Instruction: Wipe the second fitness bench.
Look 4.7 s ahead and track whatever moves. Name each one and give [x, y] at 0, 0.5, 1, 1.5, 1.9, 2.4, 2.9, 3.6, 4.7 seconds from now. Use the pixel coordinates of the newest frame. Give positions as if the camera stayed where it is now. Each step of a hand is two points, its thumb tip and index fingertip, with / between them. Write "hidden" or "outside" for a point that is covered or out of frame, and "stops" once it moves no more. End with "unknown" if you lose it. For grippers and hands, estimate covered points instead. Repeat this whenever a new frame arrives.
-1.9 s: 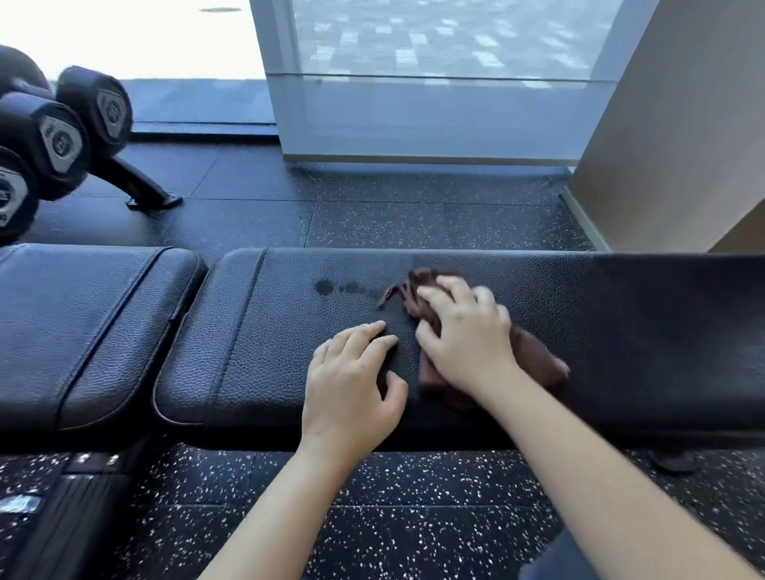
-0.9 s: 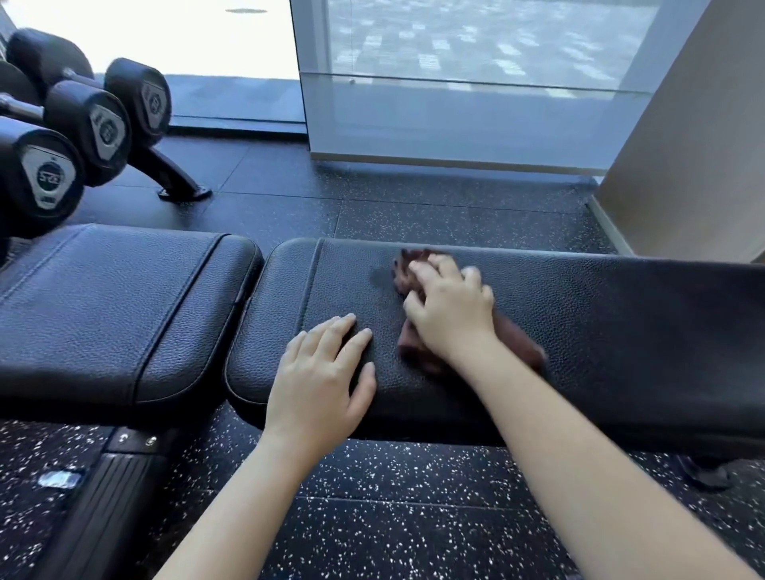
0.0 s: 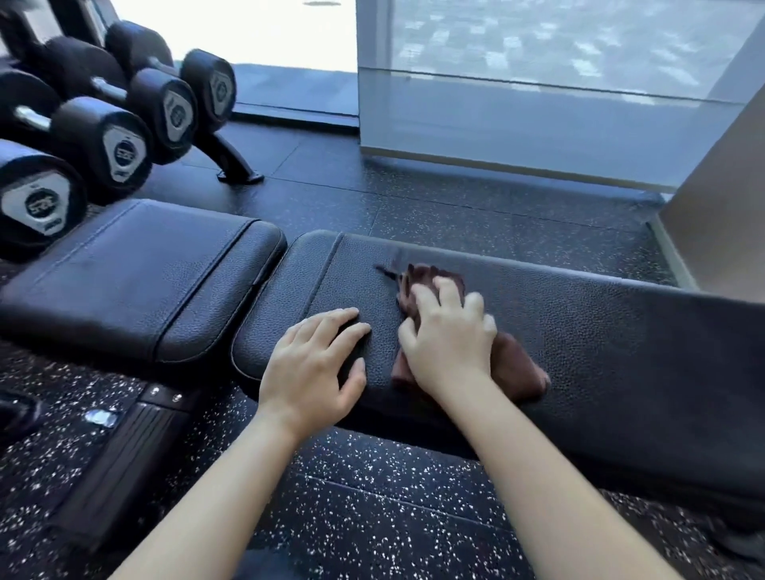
brown cleaning cloth: [460, 337] [445, 372] [368, 347] [402, 286] [406, 275] [380, 369] [321, 324] [365, 270] [294, 329]
left hand: [360, 357]/[362, 329] [319, 349]/[325, 330] [295, 341]/[310, 315] [295, 341]/[310, 313] [294, 340]/[310, 312] [278, 332]/[296, 316] [215, 323]/[230, 303] [215, 323]/[228, 301] [209, 321]/[225, 300]
right hand: [407, 318]/[419, 286] [391, 349]/[405, 316] [325, 319]/[347, 301] [363, 259]/[379, 246] [366, 246]/[381, 233] [333, 342]/[357, 326] [275, 297]/[293, 279] [331, 234]/[349, 222] [248, 316]/[262, 301]

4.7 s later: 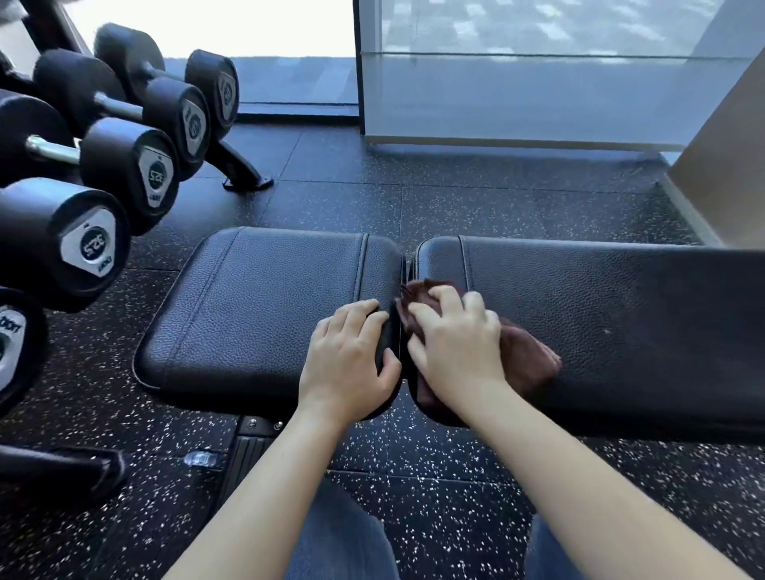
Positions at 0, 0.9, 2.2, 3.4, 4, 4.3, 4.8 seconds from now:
brown cleaning cloth: [472, 347] [714, 414] outside outside outside outside outside
left hand: [387, 352]/[379, 327] [513, 351]/[498, 330] outside outside outside outside outside
right hand: [418, 341]/[422, 322] [670, 393]/[663, 369] outside outside outside outside outside

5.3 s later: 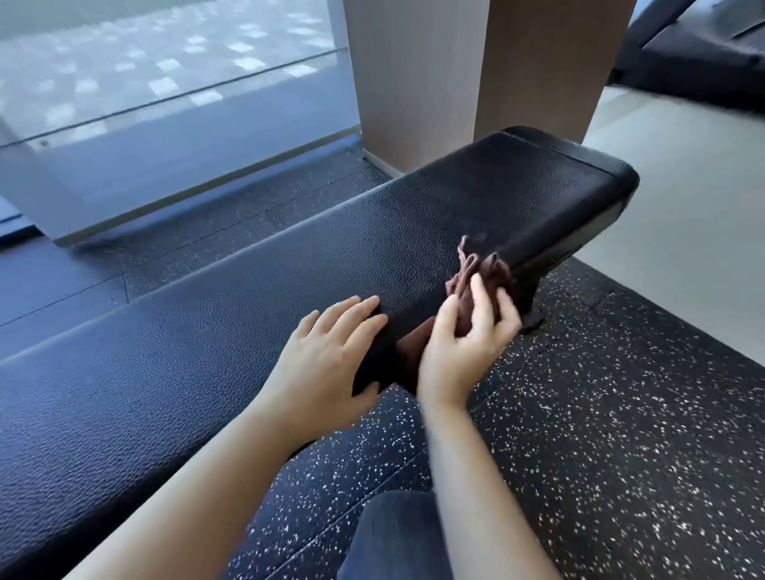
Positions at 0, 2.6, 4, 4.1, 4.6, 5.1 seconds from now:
brown cleaning cloth: [454, 313] outside outside outside outside outside
left hand: [372, 390]/[378, 323] outside outside outside outside outside
right hand: [453, 295]/[469, 277] outside/[98, 536] outside outside outside outside

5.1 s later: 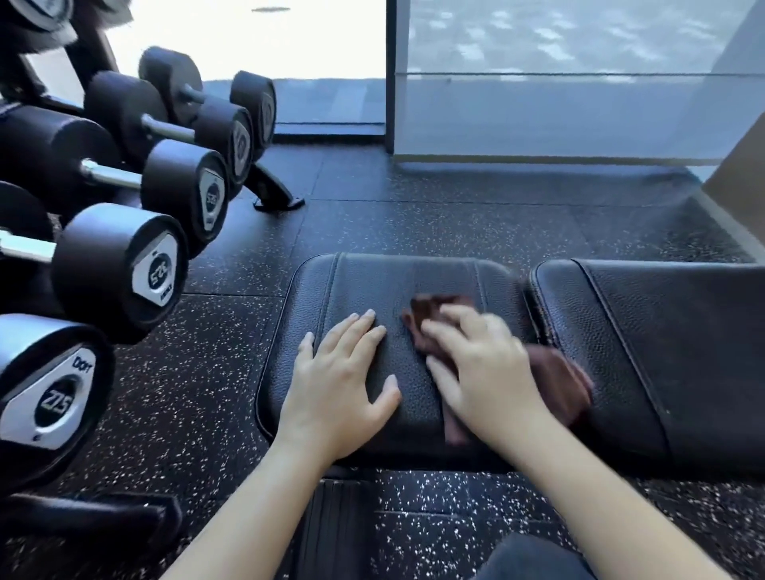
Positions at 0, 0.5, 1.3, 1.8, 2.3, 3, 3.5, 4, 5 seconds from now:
brown cleaning cloth: [496, 365] [482, 329] [446, 344] [409, 320] [366, 293] [346, 404] [322, 398] [511, 458] [480, 467]
left hand: [394, 376]/[381, 338] [392, 375]/[379, 336] [353, 398]/[356, 357] [354, 398]/[355, 357] [355, 407]/[349, 375] [260, 411]/[264, 390] [190, 397]/[204, 377] [339, 435]/[364, 391] [357, 443]/[357, 394]
right hand: [426, 355]/[424, 325] [415, 321]/[409, 297] [373, 345]/[357, 321] [348, 336]/[331, 319] [307, 304]/[293, 286] [273, 397]/[262, 369] [243, 386]/[243, 365] [459, 428]/[460, 393] [404, 472]/[416, 421]

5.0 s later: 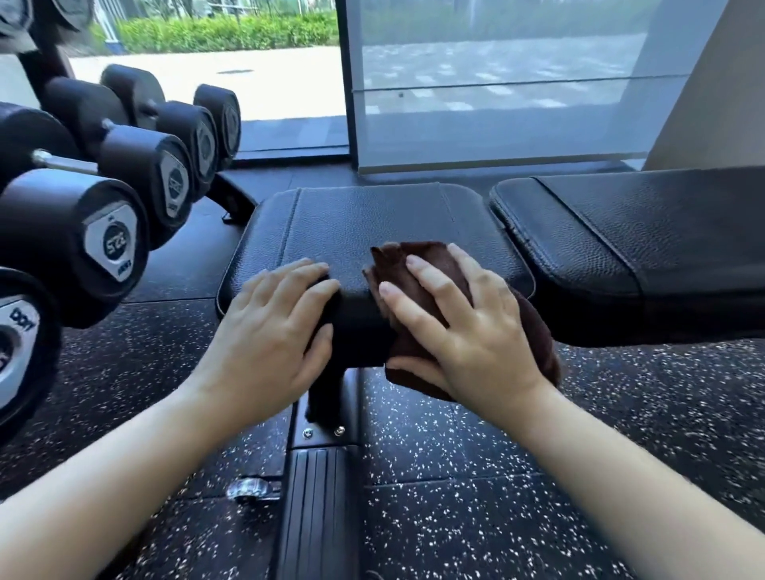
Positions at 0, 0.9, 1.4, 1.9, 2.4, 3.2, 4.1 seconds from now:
brown cleaning cloth: [460, 321] [458, 317] [360, 316] [303, 318] [381, 277] [418, 262] hidden
left hand: [329, 321]/[327, 283] [285, 332]/[295, 278] [218, 332]/[227, 279] [192, 318]/[203, 285] [313, 289]/[319, 254] [281, 239]/[278, 234] unknown
right hand: [382, 348]/[388, 279] [390, 332]/[413, 268] [297, 342]/[311, 274] [267, 345]/[271, 281] [327, 289]/[320, 234] [345, 279]/[348, 247] unknown

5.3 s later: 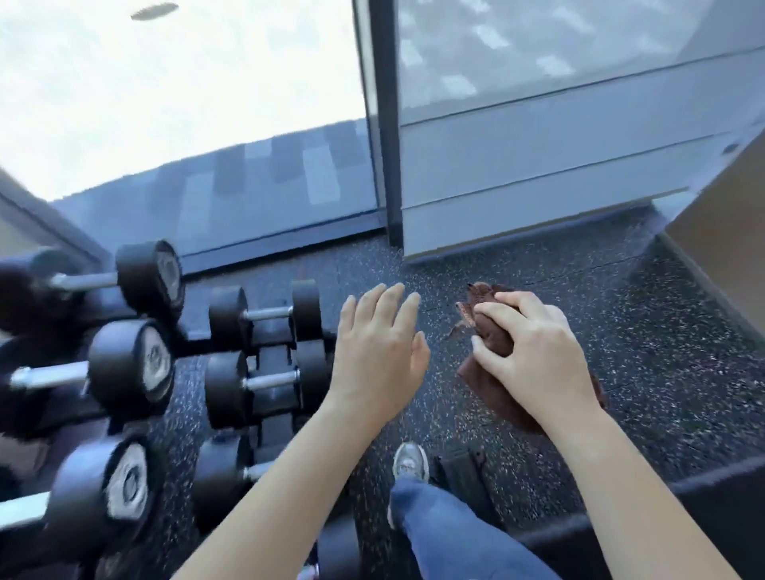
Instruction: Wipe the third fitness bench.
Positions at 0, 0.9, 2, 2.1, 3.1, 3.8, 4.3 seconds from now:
brown cleaning cloth: [516, 361] [648, 273] [631, 564] [604, 560] outside outside outside
left hand: [416, 332]/[407, 303] [625, 200]/[642, 202] [718, 563]/outside [687, 576]/outside [525, 541]/[533, 576] stops
right hand: [475, 341]/[479, 312] [641, 247]/[676, 235] [661, 572]/outside [632, 573]/outside outside outside outside

